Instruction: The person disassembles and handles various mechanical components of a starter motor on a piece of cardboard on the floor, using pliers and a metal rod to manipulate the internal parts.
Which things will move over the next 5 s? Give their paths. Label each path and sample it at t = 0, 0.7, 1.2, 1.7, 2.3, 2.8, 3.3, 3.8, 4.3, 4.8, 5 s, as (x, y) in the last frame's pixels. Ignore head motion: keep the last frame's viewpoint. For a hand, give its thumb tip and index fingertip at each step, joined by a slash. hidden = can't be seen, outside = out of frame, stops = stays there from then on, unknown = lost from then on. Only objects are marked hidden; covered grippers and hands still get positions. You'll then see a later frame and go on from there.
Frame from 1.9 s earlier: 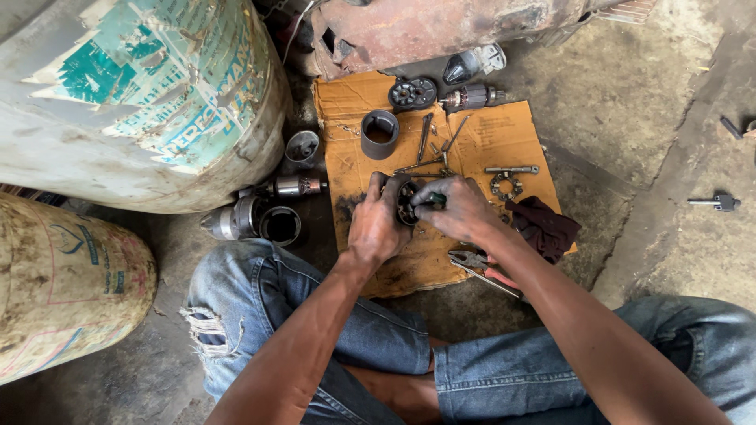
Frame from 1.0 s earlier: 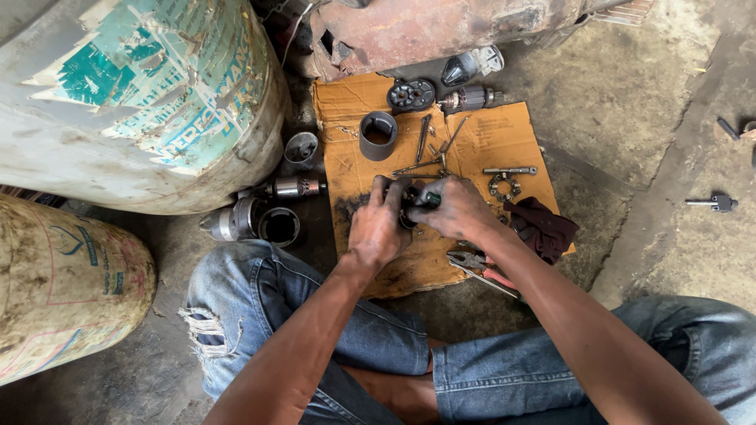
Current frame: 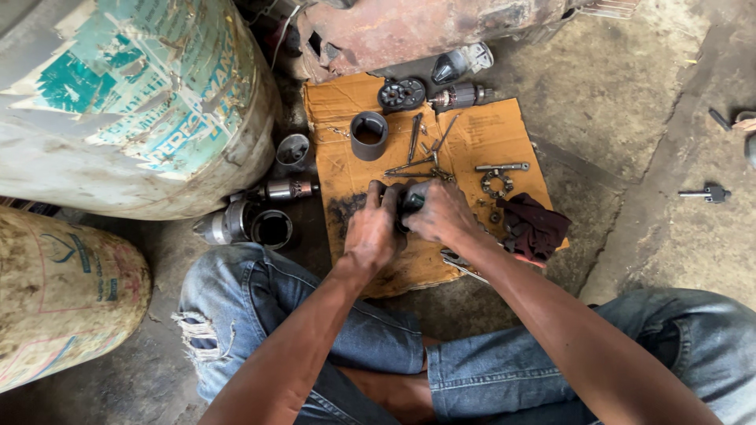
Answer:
round motor end cap with brush holder: (403, 210) (398, 208) (393, 198) (406, 211) (410, 215) (409, 213) (446, 161) (506, 120) stops
dark cylindrical motor housing: (369, 136) (369, 136) (369, 136) (369, 136) (369, 136) (369, 136) (369, 136) (369, 136) (373, 131) (389, 161) (404, 192)
small green-handled screwdriver: (412, 203) (413, 210) (426, 200) (433, 196) (423, 199) hidden hidden hidden hidden hidden hidden
left hand: (392, 244)/(393, 185) (393, 235)/(397, 181) (415, 227)/(393, 180) (420, 241)/(409, 187) (423, 251)/(410, 196) (424, 247)/(412, 194) (404, 208)/(384, 173) (393, 190)/(378, 172) (389, 159)/(338, 122) (402, 173)/(393, 156) (397, 217)/(390, 170)
right hand: (414, 223)/(416, 192) (421, 224)/(407, 216) (414, 216)/(403, 208) (414, 214)/(422, 200) (416, 221)/(419, 190) (412, 219)/(425, 191) (459, 168)/(460, 175) (512, 109)/(518, 101) (524, 124)/(559, 104) (439, 191)/(447, 171) (408, 232)/(421, 178)

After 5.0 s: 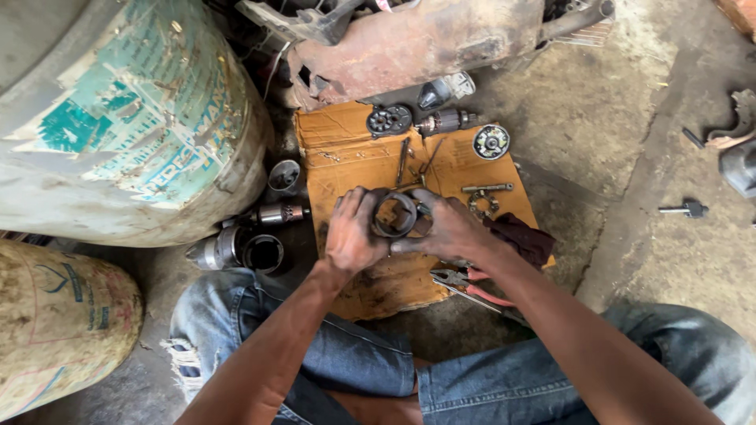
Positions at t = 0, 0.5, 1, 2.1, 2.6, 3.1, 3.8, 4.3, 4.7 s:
dark cylindrical motor housing: (393, 214) (390, 210) (388, 205) (350, 205) (361, 210) (364, 209) (389, 201) (501, 164) (536, 160)
left hand: (388, 237)/(380, 192) (386, 236)/(372, 189) (395, 232)/(376, 186) (319, 181)/(359, 181) (334, 183)/(380, 193) (340, 186)/(370, 189) (398, 206)/(375, 180) (357, 178)/(356, 180) (360, 191)/(357, 193)
right hand: (398, 252)/(410, 199) (409, 240)/(411, 191) (436, 191)/(438, 201) (374, 227)/(377, 213) (368, 238)/(367, 231) (361, 242)/(361, 227) (390, 238)/(427, 179) (477, 184)/(510, 165) (520, 162)/(553, 163)

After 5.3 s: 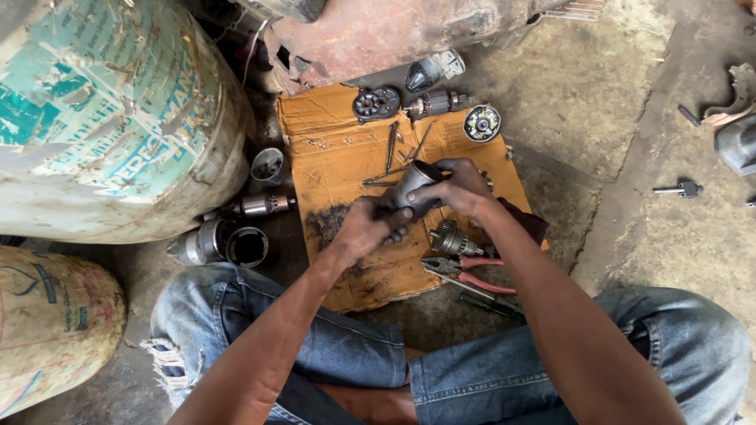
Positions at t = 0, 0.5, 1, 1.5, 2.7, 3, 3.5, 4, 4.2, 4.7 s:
dark cylindrical motor housing: (417, 188) (524, 150) (512, 154) stops
small green-handled screwdriver: hidden hidden hidden hidden hidden (422, 231) (429, 222) (415, 206) hidden hidden
reddish-brown sandpaper strip: (406, 207) (406, 207) (406, 207) (406, 207) (406, 207) (406, 207) (406, 207) (426, 197) (442, 186) (450, 184)
silver tubular socket rod: (422, 189) (389, 198) (377, 223) (368, 229) (367, 225) (365, 229) (375, 240) (382, 249) stops
long thin through bolt: (382, 184) (382, 184) (382, 184) (382, 184) (382, 184) (382, 184) (382, 184) (382, 184) (386, 189) (399, 202)
left hand: (411, 216)/(408, 219) (377, 209)/(374, 211) (371, 186)/(364, 213) (366, 191)/(363, 215) (368, 194)/(363, 217) (362, 187)/(362, 203) (381, 215)/(374, 208) (381, 207)/(380, 194) (398, 190)/(403, 182) (386, 181)/(391, 177)
right hand: (416, 199)/(426, 174) (498, 160)/(544, 161) (445, 222)/(458, 206) (461, 301)/(457, 288) (455, 301)/(447, 290) (424, 218)/(419, 209) (438, 223)/(458, 212) (419, 220)/(429, 213) (432, 185)/(446, 194) (440, 188)/(440, 182)

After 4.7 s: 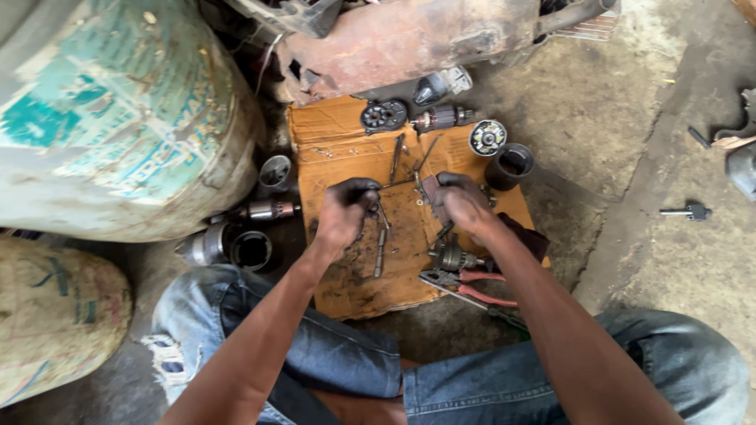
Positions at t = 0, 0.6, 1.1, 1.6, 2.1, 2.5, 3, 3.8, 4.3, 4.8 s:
reddish-brown sandpaper strip: (435, 197) (405, 215) (400, 217) (405, 188) hidden hidden hidden hidden hidden hidden
long thin through bolt: (383, 215) (379, 218) (376, 224) (381, 210) (373, 216) (366, 220) (374, 208) (382, 220) (326, 228) (336, 248)
left hand: (375, 193)/(380, 188) (358, 233)/(360, 224) (361, 242)/(354, 236) (360, 231)/(360, 223) (359, 227)/(339, 212) (357, 225)/(336, 211) (354, 231)/(339, 215) (358, 228)/(363, 221) (326, 198)/(341, 190) (338, 212)/(356, 206)
right hand: (428, 200)/(429, 194) (399, 224)/(405, 210) (428, 222)/(398, 208) (403, 205)/(409, 162) (376, 227)/(358, 201) (378, 234)/(361, 198) (392, 242)/(357, 206) (397, 225)/(387, 199) (357, 243)/(350, 215) (357, 248)/(335, 227)

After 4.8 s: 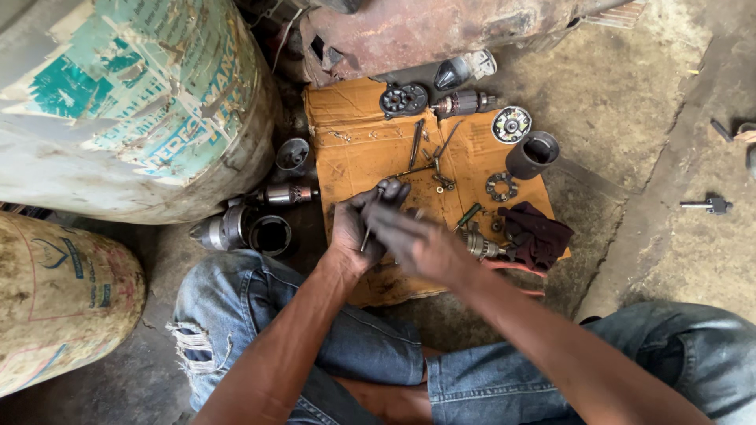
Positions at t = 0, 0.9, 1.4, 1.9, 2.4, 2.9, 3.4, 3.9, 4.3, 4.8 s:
left hand: (371, 193)/(391, 187) (370, 190)/(394, 173) (361, 183)/(404, 168) (360, 185)/(391, 161) (355, 177)/(382, 161) (359, 182)/(393, 168) (366, 182)/(396, 167) (350, 182)/(385, 176) (362, 184)/(388, 168) (360, 185)/(385, 166)
right hand: (391, 230)/(369, 208) (377, 247)/(367, 231) (373, 242)/(368, 199) (373, 249)/(374, 206) (369, 244)/(381, 197) (361, 258)/(374, 196) (372, 233)/(379, 194) (378, 242)/(378, 201) (377, 232)/(370, 199) (377, 244)/(378, 210)

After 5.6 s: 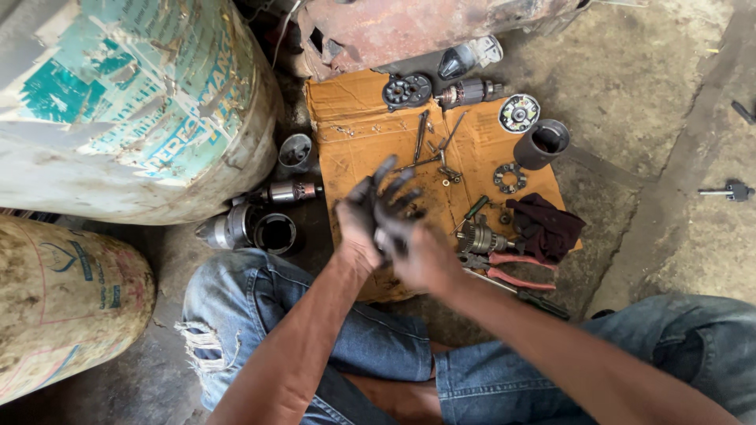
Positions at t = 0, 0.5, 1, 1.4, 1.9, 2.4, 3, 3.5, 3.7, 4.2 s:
reddish-brown sandpaper strip: hidden hidden (401, 194) (384, 238) (382, 241) (387, 235) (394, 228) (396, 225) (397, 223) (401, 201)
long thin through bolt: hidden hidden (377, 218) (382, 216) (381, 221) (383, 219) (383, 225) (378, 220) (386, 217) (388, 230)
left hand: (363, 183)/(397, 161) (369, 180)/(408, 157) (374, 171)/(413, 154) (383, 178)/(419, 162) (382, 176)/(423, 162) (383, 176)/(422, 161) (378, 179)/(419, 172) (376, 173)/(412, 163) (382, 171)/(420, 164) (385, 181)/(424, 185)
right hand: (377, 236)/(371, 210) (385, 241)/(374, 214) (409, 204)/(408, 183) (387, 236)/(403, 226) (386, 234)/(405, 231) (386, 230)/(402, 226) (391, 213)/(410, 211) (389, 226)/(409, 223) (394, 225)/(412, 222) (400, 203)/(402, 190)

